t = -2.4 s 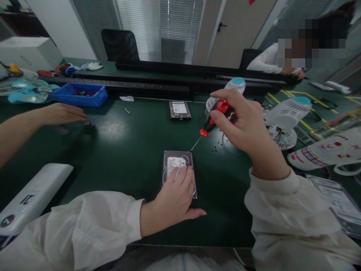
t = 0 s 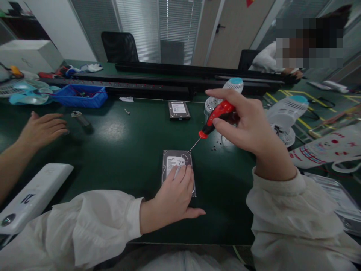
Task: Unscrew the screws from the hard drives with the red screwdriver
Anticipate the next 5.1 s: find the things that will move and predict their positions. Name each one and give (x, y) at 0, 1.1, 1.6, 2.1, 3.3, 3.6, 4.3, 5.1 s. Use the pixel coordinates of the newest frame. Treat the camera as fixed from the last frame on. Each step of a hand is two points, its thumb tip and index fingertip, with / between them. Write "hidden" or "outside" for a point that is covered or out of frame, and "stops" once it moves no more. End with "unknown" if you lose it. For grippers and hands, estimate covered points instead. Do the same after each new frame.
right hand: (211, 120)/(203, 93) (208, 120)/(205, 95) (210, 119)/(211, 95) (212, 121)/(209, 100) (207, 123)/(212, 101) (212, 123)/(206, 100) (208, 121)/(209, 107) (214, 118)/(212, 102)

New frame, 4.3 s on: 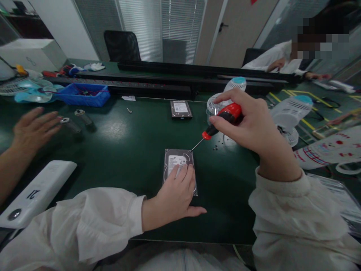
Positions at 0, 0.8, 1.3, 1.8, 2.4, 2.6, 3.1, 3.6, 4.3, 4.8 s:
red and black screwdriver: (215, 126) (216, 126) (223, 120) (219, 148) (212, 178) stops
tiny dark screw: hidden hidden (191, 152) (191, 152) (191, 152) (191, 152) (191, 152) (190, 151) (218, 144) hidden
left hand: (207, 211)/(194, 172) (207, 211)/(194, 171) (206, 210)/(194, 171) (204, 204)/(194, 171) (198, 195)/(194, 171) stops
right hand: (211, 120)/(212, 106) (216, 117)/(215, 101) (224, 109)/(226, 100) (219, 152)/(221, 151) (209, 187)/(210, 184) (206, 188)/(210, 184) (197, 152)/(194, 150) (191, 150)/(190, 153) (219, 143)/(218, 146) (231, 157)/(231, 158)

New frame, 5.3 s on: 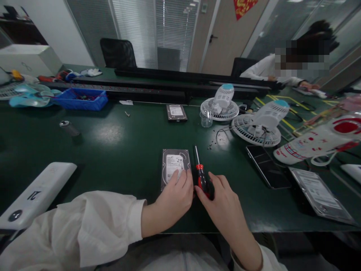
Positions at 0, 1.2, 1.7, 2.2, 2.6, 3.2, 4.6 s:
red and black screwdriver: (202, 176) (234, 137) (233, 128) (221, 144) (221, 144) (213, 142) (207, 139)
left hand: (192, 190)/(192, 177) (187, 191)/(190, 180) (186, 191)/(191, 180) (189, 189)/(190, 181) (189, 190)/(189, 182) (191, 189)/(189, 183) (204, 227)/(203, 202)
right hand: (199, 186)/(206, 174) (236, 129)/(244, 127) (236, 124)/(260, 104) (222, 143)/(238, 125) (221, 143)/(237, 125) (211, 142)/(215, 117) (205, 131)/(199, 121)

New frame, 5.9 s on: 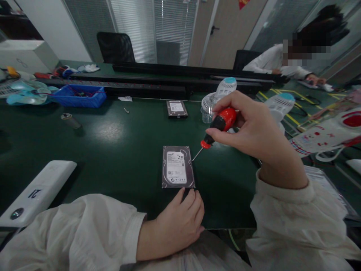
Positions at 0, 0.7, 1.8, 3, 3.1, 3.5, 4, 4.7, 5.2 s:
red and black screwdriver: (212, 135) (213, 134) (216, 136) (230, 163) (226, 167) (211, 172) (214, 181) stops
tiny dark screw: (192, 162) (192, 162) (192, 162) (192, 162) (192, 162) (192, 162) (192, 162) (190, 161) (210, 144)
right hand: (209, 130)/(212, 117) (211, 126)/(212, 120) (216, 126)/(217, 122) (227, 170)/(230, 173) (224, 174)/(223, 178) (210, 186)/(205, 184) (192, 161)/(190, 161) (191, 161)/(192, 164) (211, 144)/(211, 146)

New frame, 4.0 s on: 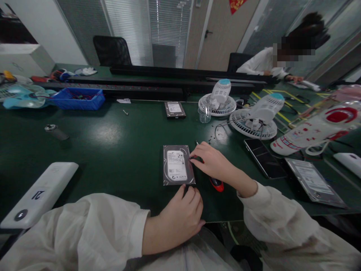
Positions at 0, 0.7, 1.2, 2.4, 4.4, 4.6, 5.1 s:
red and black screwdriver: (213, 176) (213, 176) (213, 176) (213, 176) (247, 128) (240, 134) (225, 147)
hard drive with white label: (178, 164) (178, 164) (178, 164) (178, 163) (177, 156) stops
tiny dark screw: (191, 160) (190, 159) (208, 142) (216, 138) hidden hidden hidden
left hand: (207, 218)/(199, 195) (206, 218)/(200, 195) (207, 219)/(200, 196) (180, 183)/(184, 173) (202, 214)/(195, 178) (202, 214)/(195, 178) (202, 214)/(193, 173)
right hand: (191, 159)/(190, 159) (191, 159)/(192, 162) (208, 143)/(209, 144) (217, 139)/(215, 140) (253, 120)/(266, 91) (230, 125)/(256, 110) (216, 139)/(239, 128)

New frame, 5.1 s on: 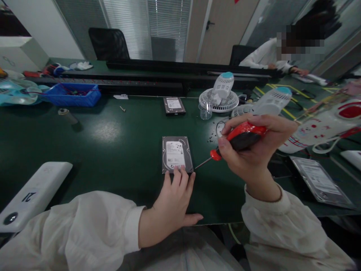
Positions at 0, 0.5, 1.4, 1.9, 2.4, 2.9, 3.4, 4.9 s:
red and black screwdriver: (228, 146) (222, 147) (212, 144) (211, 141) (214, 141) (211, 141) (209, 143) (212, 143)
right hand: (218, 137)/(245, 125) (213, 140)/(236, 130) (202, 135)/(209, 125) (204, 129)/(202, 121) (205, 127)/(202, 112) (206, 135)/(202, 125) (203, 140)/(198, 119) (210, 138)/(206, 119)

